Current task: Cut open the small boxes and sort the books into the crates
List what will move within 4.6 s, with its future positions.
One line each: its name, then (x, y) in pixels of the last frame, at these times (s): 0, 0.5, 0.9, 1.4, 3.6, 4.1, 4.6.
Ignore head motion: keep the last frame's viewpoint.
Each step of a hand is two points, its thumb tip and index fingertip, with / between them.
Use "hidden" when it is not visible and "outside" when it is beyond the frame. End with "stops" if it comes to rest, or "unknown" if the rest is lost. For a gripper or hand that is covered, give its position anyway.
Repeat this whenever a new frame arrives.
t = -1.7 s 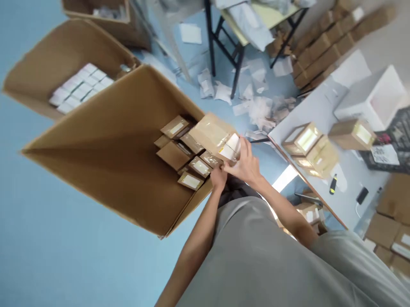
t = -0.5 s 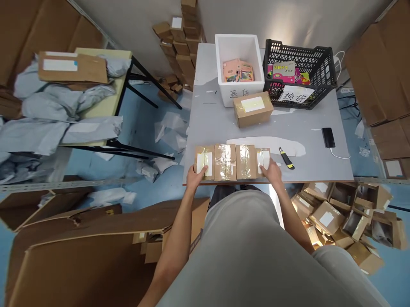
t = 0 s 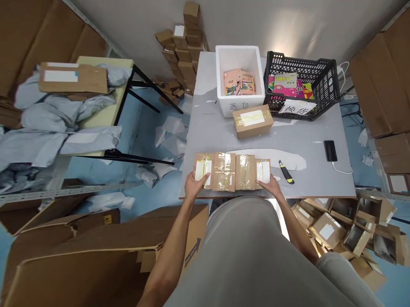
small taped cardboard box with white label: (204, 171) (207, 142) (199, 140) stops
small cardboard box covered in shiny tape: (224, 171) (228, 155) (231, 127) stops
small taped brown cardboard box: (245, 171) (248, 155) (250, 127) stops
smaller taped cardboard box with white label: (263, 171) (264, 147) (257, 138) stops
long taped cardboard box with white labels: (252, 121) (252, 121) (251, 118) (237, 139) (240, 157) (243, 173) (244, 172)
left hand: (208, 173)/(199, 174) (217, 144)/(204, 141) (242, 123)/(237, 121) (216, 148)/(211, 142) (214, 161)/(220, 159) (218, 178)/(226, 178) (221, 176)/(227, 176)
right hand: (256, 181)/(264, 174) (264, 145)/(274, 142) (265, 117)/(265, 118) (256, 150)/(258, 143) (266, 167)/(259, 166) (268, 174)/(260, 173) (273, 192)/(271, 190)

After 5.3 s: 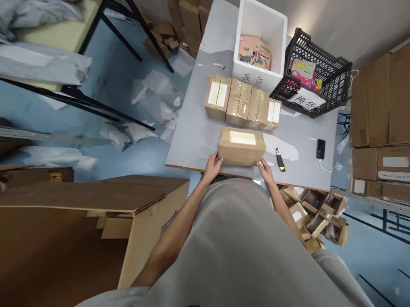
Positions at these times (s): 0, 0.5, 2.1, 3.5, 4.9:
long taped cardboard box with white labels: (242, 147) (237, 149) (236, 152) (234, 153) (235, 149)
left hand: (221, 159)/(221, 152) (214, 155)/(215, 153) (217, 165)/(217, 154) (213, 166)/(215, 162) (217, 162)/(218, 153)
right hand: (256, 162)/(255, 157) (257, 161)/(253, 159) (250, 168)/(250, 159) (250, 169)/(249, 169) (249, 162)/(249, 159)

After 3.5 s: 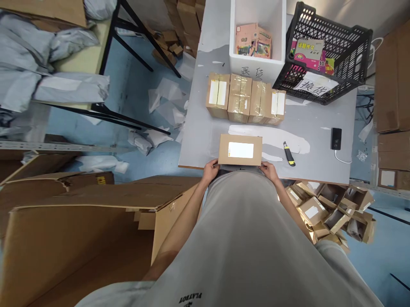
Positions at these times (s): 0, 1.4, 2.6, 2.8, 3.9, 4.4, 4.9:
long taped cardboard box with white labels: (240, 150) (240, 146) (244, 148) (249, 149) (255, 145) (247, 146) (260, 146)
left hand: (221, 164)/(222, 160) (223, 160)/(224, 151) (225, 158)/(227, 157) (231, 158)/(231, 155) (245, 153)/(242, 143) (233, 149)/(232, 144) unknown
right hand: (257, 165)/(256, 165) (255, 158)/(255, 155) (265, 154)/(265, 154) (270, 153)/(271, 152) (255, 150)/(264, 139) (249, 152)/(255, 142) (278, 150)/(282, 142)

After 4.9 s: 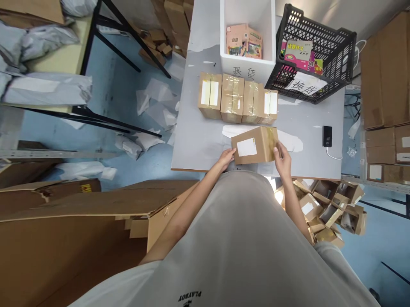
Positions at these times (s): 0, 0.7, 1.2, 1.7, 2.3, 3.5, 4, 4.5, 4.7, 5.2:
long taped cardboard box with white labels: (255, 145) (228, 151) (241, 152) (244, 153) (235, 147) (240, 148) (241, 143) (235, 152) stops
right hand: (273, 148)/(276, 140) (243, 158)/(243, 161) (259, 158)/(260, 158) (243, 162)/(247, 152) (241, 154)/(240, 147) unknown

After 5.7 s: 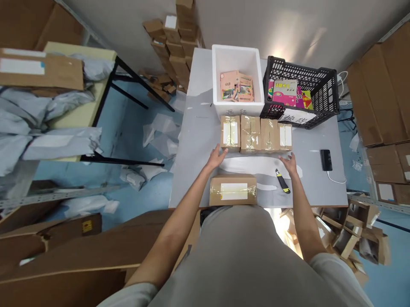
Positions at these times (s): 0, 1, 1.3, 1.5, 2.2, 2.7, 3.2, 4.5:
long taped cardboard box with white labels: (233, 190) (235, 191) (234, 189) (234, 189) (234, 189) (236, 190) (230, 194) (246, 182)
black and yellow utility knife: (283, 182) (247, 184) (222, 194) (221, 193) (226, 191) (266, 187) (263, 197) (265, 173)
left hand: (228, 148)/(221, 142) (221, 198)/(218, 181) (219, 201)/(219, 182) (218, 199)/(219, 182) (218, 200)/(219, 181) (219, 199)/(218, 182) (211, 197)/(210, 182) unknown
right hand: (278, 155)/(288, 152) (245, 187)/(245, 179) (222, 197)/(224, 189) (222, 196)/(223, 189) (227, 196)/(227, 188) (267, 190)/(264, 185) (260, 200)/(263, 195) (257, 175)/(262, 173)

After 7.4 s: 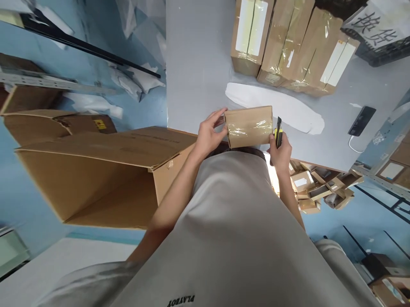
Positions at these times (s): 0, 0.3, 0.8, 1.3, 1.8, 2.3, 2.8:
long taped cardboard box with white labels: (249, 126) (249, 127) (250, 141) (240, 138) (239, 138) (239, 138) (240, 142)
black and yellow utility knife: (278, 133) (278, 136) (275, 154) (269, 151) (266, 149) (266, 149) hidden
left hand: (232, 126)/(229, 109) (230, 128)/(230, 109) (229, 142)/(233, 120) (215, 141)/(221, 120) (219, 151)/(221, 136) (225, 155)/(216, 139) (247, 156)/(249, 135)
right hand: (272, 134)/(271, 138) (271, 137)/(270, 138) (269, 151)/(269, 148) (260, 149)/(262, 147) stops

